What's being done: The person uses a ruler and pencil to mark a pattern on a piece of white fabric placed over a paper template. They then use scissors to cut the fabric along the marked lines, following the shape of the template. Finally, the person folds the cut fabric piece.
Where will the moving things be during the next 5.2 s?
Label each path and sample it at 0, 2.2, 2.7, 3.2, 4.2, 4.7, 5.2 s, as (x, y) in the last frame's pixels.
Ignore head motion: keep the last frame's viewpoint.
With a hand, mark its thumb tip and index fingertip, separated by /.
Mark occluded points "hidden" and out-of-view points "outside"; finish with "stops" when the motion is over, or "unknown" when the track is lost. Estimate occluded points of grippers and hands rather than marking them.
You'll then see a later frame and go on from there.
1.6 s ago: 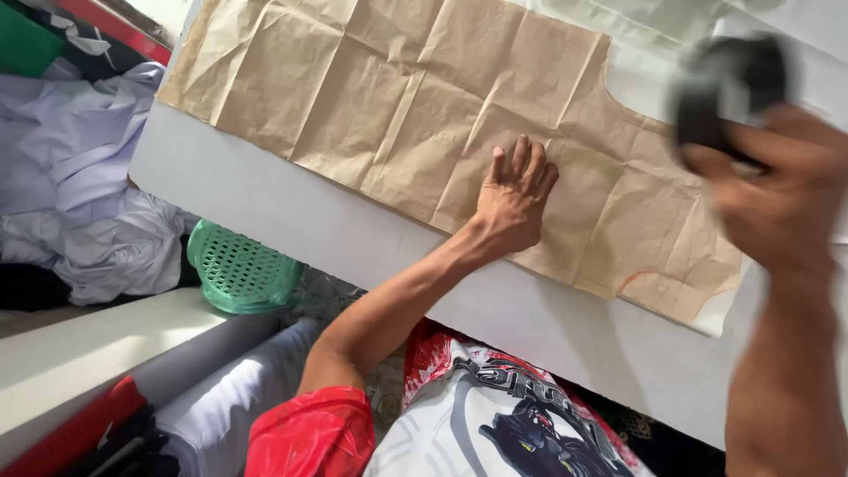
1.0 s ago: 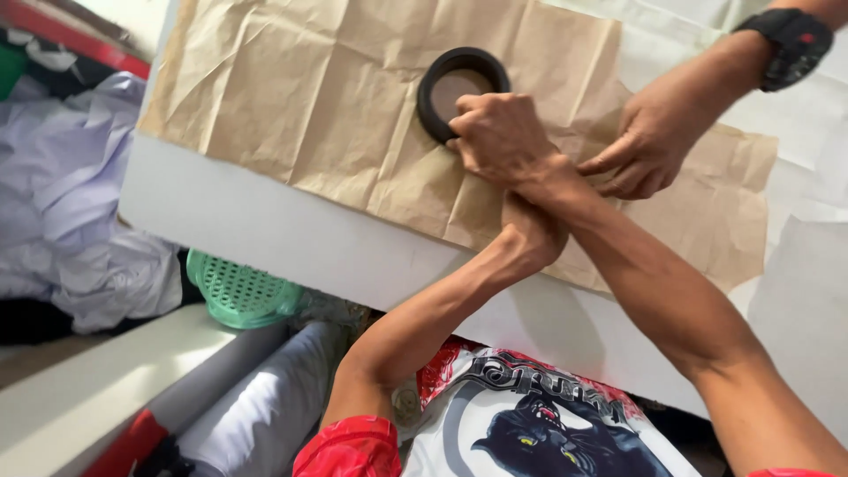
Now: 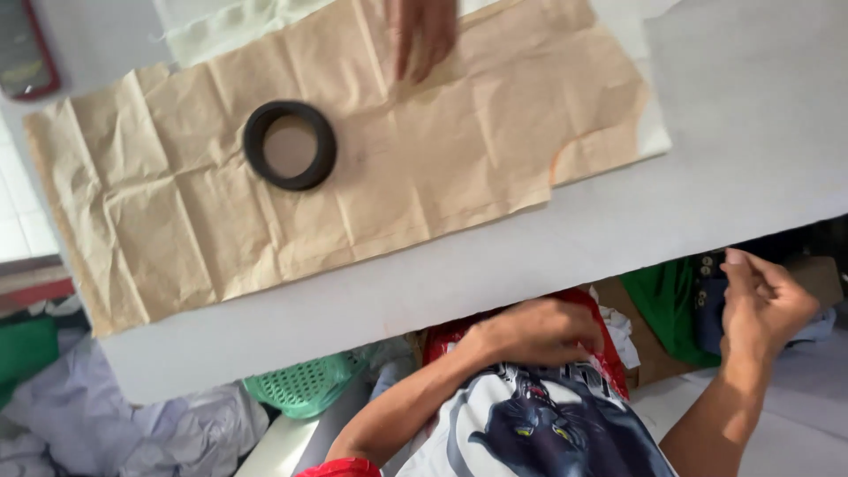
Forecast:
wooden ruler: hidden hidden hidden hidden (813, 141) (504, 105) (525, 102)
yellow pencil: hidden hidden hidden hidden (794, 229) (570, 223) (583, 230)
left hand: (588, 356)/(598, 351) (732, 272)/(710, 250) (728, 271)/(706, 251) (729, 270)/(710, 258) (481, 268)/(476, 291) (513, 134)/(495, 88) (549, 137)/(518, 68)

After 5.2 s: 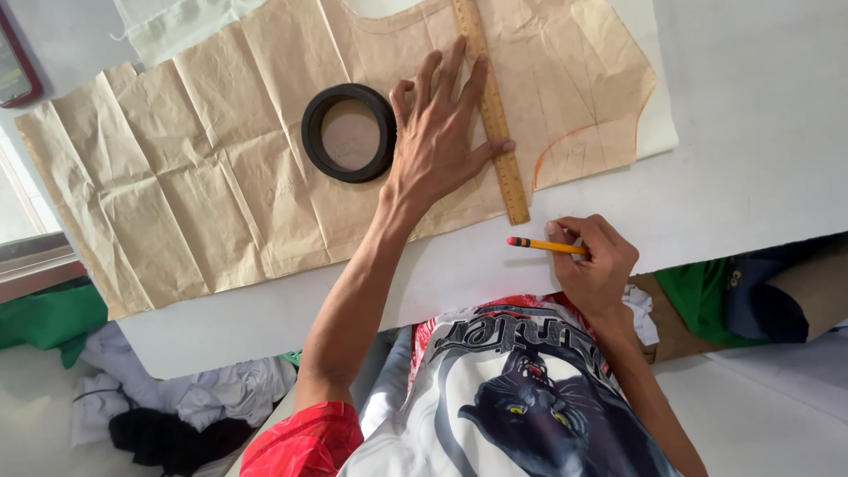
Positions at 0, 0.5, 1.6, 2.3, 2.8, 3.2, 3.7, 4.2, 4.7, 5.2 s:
yellow pencil: (554, 246) (535, 249) (531, 249) (692, 92) (651, 42) outside (650, 2) outside (645, 47) (670, 102)
brown paper pattern: (318, 146) (318, 146) (318, 146) (318, 146) (305, 147) (303, 147) (305, 147) (307, 149) (301, 158) (297, 162)
left hand: (518, 143)/(482, 63) (520, 155)/(487, 62) (521, 157)/(487, 63) (517, 162)/(481, 65) (503, 163)/(477, 65) stops
right hand: (549, 227)/(558, 226) (528, 229)/(546, 226) (534, 225)/(547, 226) (643, 110)/(669, 101) (617, 85)/(623, 107) outside/(592, 14) outside/(585, 1) outside (584, 71)/(615, 68) (596, 120)/(633, 118)

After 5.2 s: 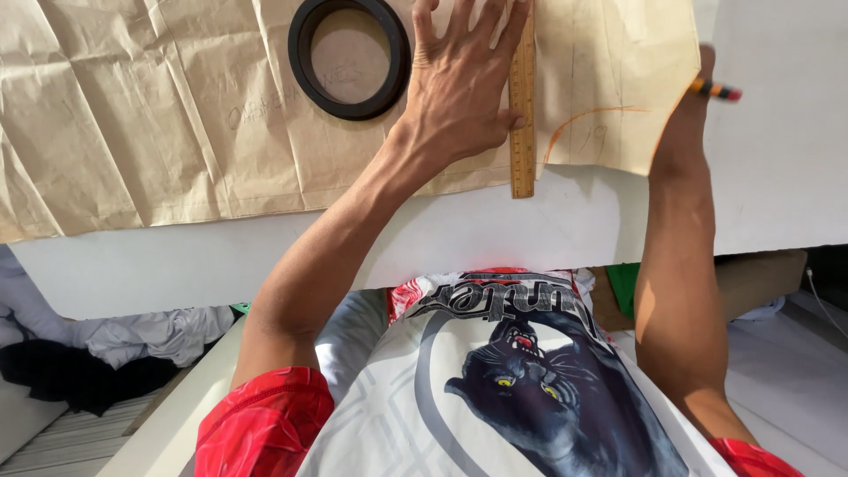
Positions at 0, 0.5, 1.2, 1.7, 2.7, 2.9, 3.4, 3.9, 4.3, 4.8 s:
wooden ruler: (522, 69) (525, 65) (516, 36) (549, 89) (681, 84) (831, 114) (835, 120) (833, 120) (833, 117) (823, 115)
yellow pencil: (713, 89) (705, 185) (800, 257) (792, 250) (706, 244) (737, 271) (743, 255) (745, 255) (744, 257) (763, 230)
left hand: (522, 121)/outside (518, 119)/outside (515, 127)/(520, 4) (583, 283)/(572, 276) (549, 251)/(538, 259) (627, 200)/(606, 168) (668, 95)/(661, 54) (677, 89)/(670, 50) (699, 166)/(682, 144) (554, 263)/(533, 260)
right hand: (628, 94)/(670, 99) (661, 181)/(634, 170) outside/(770, 254) outside/(774, 246) (669, 235)/(675, 237) (744, 237)/(741, 229) (747, 221)/(746, 227) (749, 221)/(749, 227) (750, 220)/(748, 226) (740, 212)/(744, 216)

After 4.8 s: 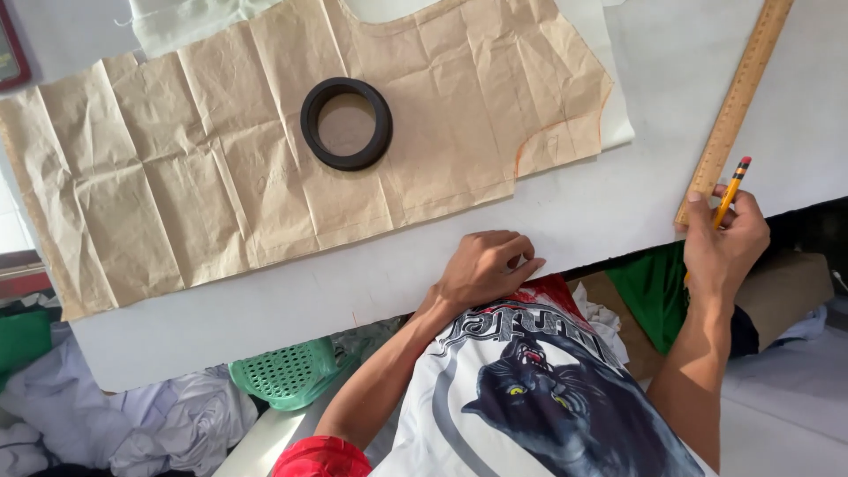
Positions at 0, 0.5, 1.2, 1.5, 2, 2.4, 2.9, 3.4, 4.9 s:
yellow pencil: (725, 205) (731, 205) (627, 147) (618, 131) (622, 133) (660, 140) (818, 135) outside outside
left hand: (543, 261)/(525, 263) (540, 257)/(524, 260) (537, 257)/(526, 257) (538, 258)/(527, 258) (538, 258)/(527, 257) (537, 255)/(522, 256) (549, 255)/(527, 262) (725, 186)/(703, 176) (770, 199)/(755, 177)
right hand: (698, 194)/(705, 198) (682, 192)/(713, 198) (593, 154)/(602, 160) (584, 138)/(600, 148) (574, 139)/(585, 144) (613, 145)/(634, 155) (814, 166)/(814, 138) outside outside

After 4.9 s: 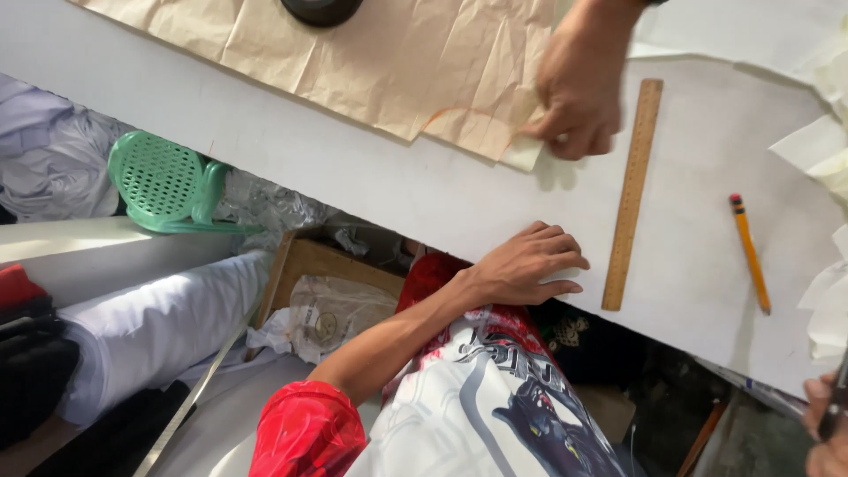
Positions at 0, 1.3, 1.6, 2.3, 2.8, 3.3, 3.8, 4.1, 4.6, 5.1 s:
black tailor's scissors: (836, 395) (481, 224) (471, 212) (458, 210) (465, 194) (472, 190) (477, 181) (480, 177) (474, 180) (468, 187)
small white fabric scrap: hidden hidden hidden hidden hidden hidden hidden (540, 144) (540, 144) (575, 120)
left hand: (579, 290)/(584, 268) (496, 141)/(530, 101) (497, 143)/(533, 103) (496, 145)/(537, 103) (499, 141)/(537, 103) (503, 142)/(540, 105) (503, 146)/(544, 107) (506, 146)/(550, 107) (508, 145)/(545, 107) (512, 149)/(567, 113)
right hand: (843, 380)/(821, 369) (442, 284)/(473, 257) (421, 272)/(461, 254) (400, 259)/(443, 249) (403, 240)/(447, 232) (410, 231)/(451, 228) (411, 218)/(456, 217) (412, 206)/(459, 205) (406, 205)/(451, 208) (397, 216)/(446, 215)

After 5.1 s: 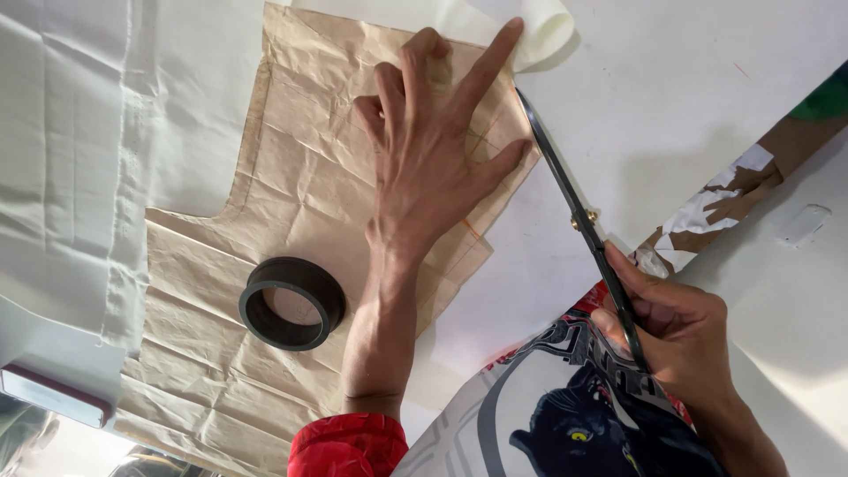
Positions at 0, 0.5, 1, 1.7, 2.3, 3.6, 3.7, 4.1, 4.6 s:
black tailor's scissors: (583, 221) (574, 199) (560, 191) (552, 184) (569, 179) (537, 187) (532, 189) (522, 188) (514, 192)
small white fabric scrap: (543, 34) (543, 17) stops
left hand: (541, 138)/(510, 27) (523, 139)/(485, 73) (509, 132)/(489, 59) (510, 130)/(489, 51) (505, 135)/(463, 57) (513, 131)/(484, 47) (509, 133)/(484, 47) (510, 129)/(486, 47) (486, 110)/(489, 49)
right hand: (591, 320)/(605, 244) (580, 292)/(599, 221) (555, 280)/(579, 216) (543, 272)/(566, 209) (583, 277)/(596, 204) (519, 279)/(550, 217) (513, 280)/(546, 215) (501, 284)/(535, 220) (494, 289)/(526, 223)

